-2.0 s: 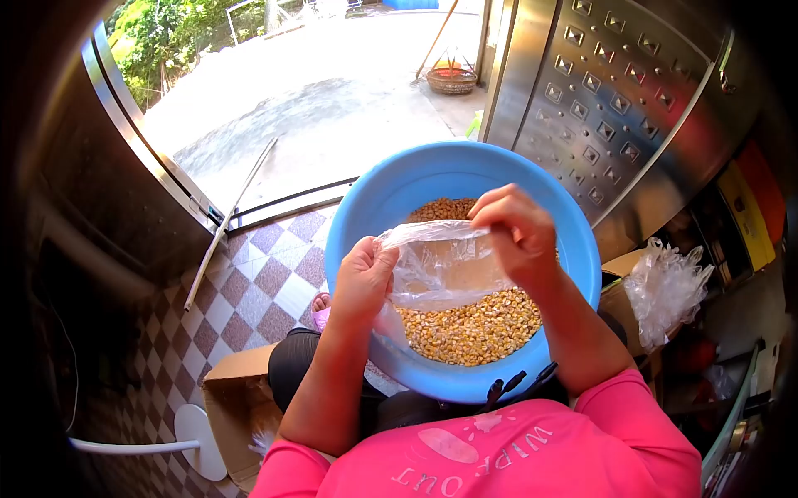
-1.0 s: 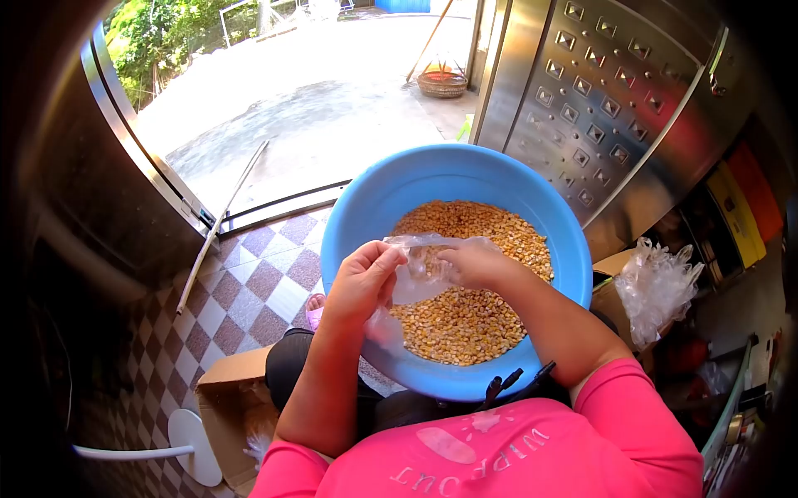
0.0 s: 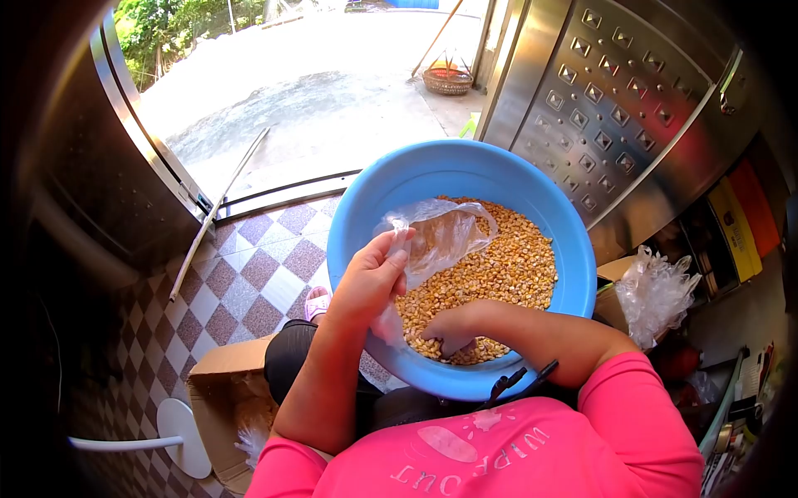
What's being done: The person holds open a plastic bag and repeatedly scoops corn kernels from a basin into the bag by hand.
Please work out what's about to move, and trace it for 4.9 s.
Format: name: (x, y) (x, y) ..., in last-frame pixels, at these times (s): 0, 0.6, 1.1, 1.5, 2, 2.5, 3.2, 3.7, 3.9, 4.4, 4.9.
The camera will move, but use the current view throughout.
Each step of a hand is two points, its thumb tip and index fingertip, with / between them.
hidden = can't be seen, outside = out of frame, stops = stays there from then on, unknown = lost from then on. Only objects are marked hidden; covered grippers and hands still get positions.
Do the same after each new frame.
clear plastic bag: (436, 240) (423, 231) (428, 250) (441, 247) (421, 256) (412, 290) (410, 292) (407, 284) (394, 272) (413, 254) (429, 246)
handful of corn kernels: (446, 346) (444, 252) (423, 251) (422, 253) hidden hidden hidden hidden hidden hidden hidden
left hand: (406, 253)/(414, 235) (419, 259)/(428, 248) (402, 251)/(414, 229) (401, 248)/(410, 225) (411, 252)/(419, 227) (415, 256)/(426, 232) (408, 263)/(423, 230) (418, 255)/(429, 230) (421, 255)/(430, 232) (417, 256)/(428, 227) (404, 248)/(413, 225)
right hand: (446, 357)/(437, 347) (436, 238)/(426, 235) (457, 233)/(446, 224) (517, 278)/(509, 274) (480, 297)/(470, 297) (451, 242)/(442, 236) (499, 333)/(502, 324) (461, 251)/(450, 246) (436, 238)/(420, 224) (453, 293)/(441, 299) (455, 353)/(453, 352)

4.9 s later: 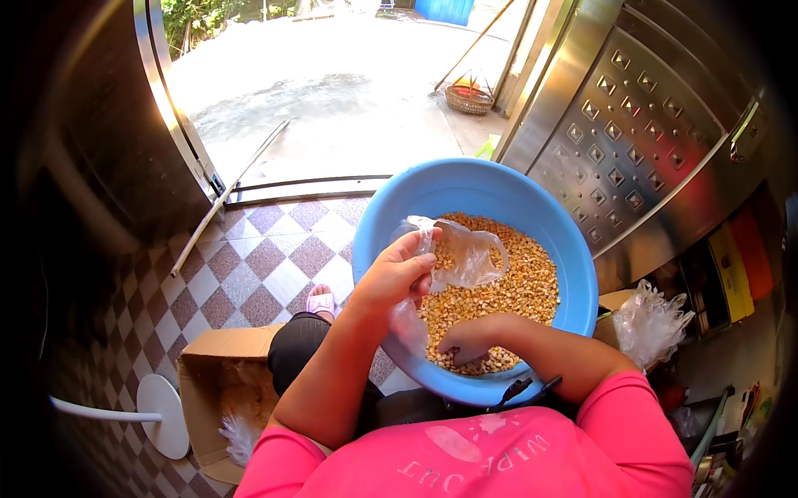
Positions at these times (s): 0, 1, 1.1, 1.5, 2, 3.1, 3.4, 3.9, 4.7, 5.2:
left hand: (433, 255)/(441, 234) (435, 260)/(442, 240) (436, 261)/(442, 241) (435, 260)/(442, 240) (439, 261)/(446, 240) (422, 245)/(429, 222) (420, 244)/(425, 214) (434, 248)/(435, 215) (438, 260)/(444, 228) (440, 262)/(442, 234)
right hand: (460, 362)/(457, 362) (454, 326)/(449, 323) (469, 337)/(464, 324) (456, 358)/(450, 354) (466, 255)/(455, 247) (458, 322)/(448, 323) (476, 263)/(467, 255) (443, 277)/(427, 255) (432, 274)/(424, 261) (462, 263)/(454, 258)

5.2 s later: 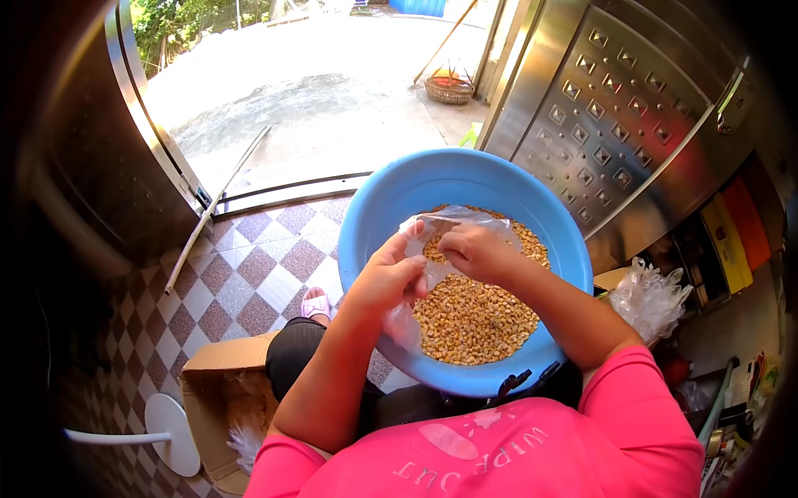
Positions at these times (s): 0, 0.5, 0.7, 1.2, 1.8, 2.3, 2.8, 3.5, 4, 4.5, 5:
clear plastic bag: (439, 247) (461, 247) (461, 246) (453, 246) (451, 242) (472, 248) (464, 244) (458, 238) (469, 248) (455, 241) (455, 246)
left hand: (426, 256)/(426, 227) (434, 268)/(434, 234) (434, 273)/(439, 236) (442, 280)/(445, 240) (436, 266)/(435, 232) (435, 270)/(432, 236) (435, 270)/(431, 236) (443, 278)/(444, 249) stops
right hand: (450, 255)/(441, 251) (460, 327)/(453, 324) (459, 332)/(453, 333) (460, 237)/(448, 233) (469, 241)/(463, 232) (461, 341)/(456, 337) (471, 323)/(464, 324) (468, 277)/(455, 276) (456, 349)/(451, 343) (468, 273)/(459, 272) (472, 247)/(463, 242)

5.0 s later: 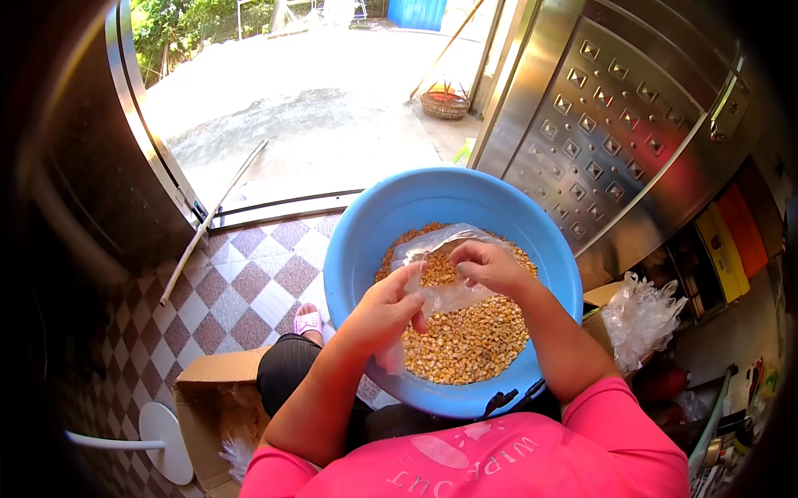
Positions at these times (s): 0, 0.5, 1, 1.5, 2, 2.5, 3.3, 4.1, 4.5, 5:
clear plastic bag: (439, 268) (452, 268) (447, 265) (442, 269) (456, 264) (447, 267) (437, 267) (449, 268) (442, 264) (440, 265)
right hand: (458, 267)/(450, 262) (460, 360)/(452, 357) (456, 327)/(444, 328) (470, 249)/(460, 231) (432, 352)/(418, 343) (447, 358)/(438, 359) (457, 269)/(441, 254) (453, 362)/(444, 365) (451, 275)/(438, 259) (455, 271)/(440, 250)

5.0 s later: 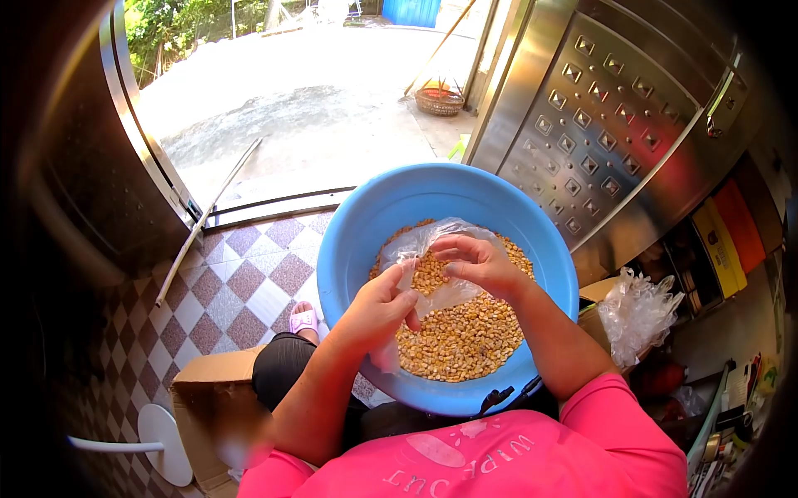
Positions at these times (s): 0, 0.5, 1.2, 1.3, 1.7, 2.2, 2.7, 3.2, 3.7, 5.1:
right hand: (449, 268)/(433, 246) (437, 354)/(426, 342) (444, 310)/(434, 308) (440, 293)/(432, 288) (438, 275)/(430, 258) (430, 353)/(410, 337) (449, 369)/(443, 367) (453, 272)/(441, 264) (452, 298)/(435, 296) (454, 252)/(448, 232)

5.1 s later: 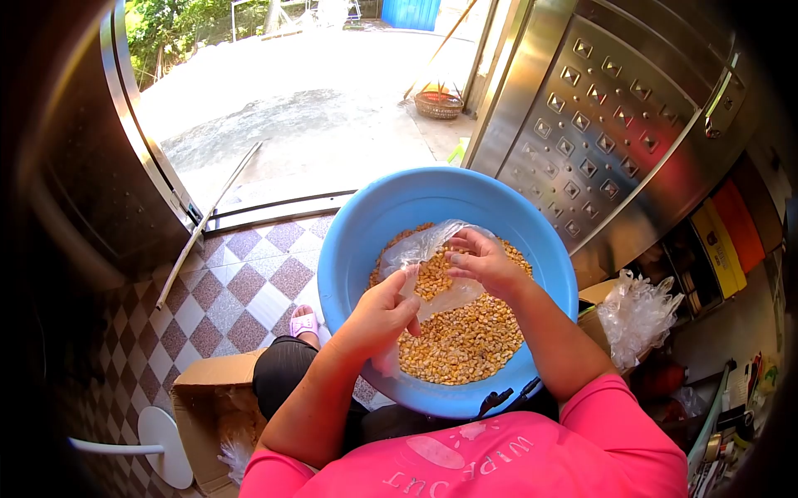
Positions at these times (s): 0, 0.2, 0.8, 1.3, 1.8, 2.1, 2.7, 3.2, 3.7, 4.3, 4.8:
right hand: (453, 256)/(448, 235) (459, 257)/(450, 241) (445, 360)/(437, 360) (450, 331)/(442, 333) (453, 266)/(443, 254) (443, 343)/(428, 341) (450, 362)/(444, 362) (453, 274)/(439, 257) (456, 293)/(439, 292) (449, 369)/(445, 368) (443, 317)/(432, 317)

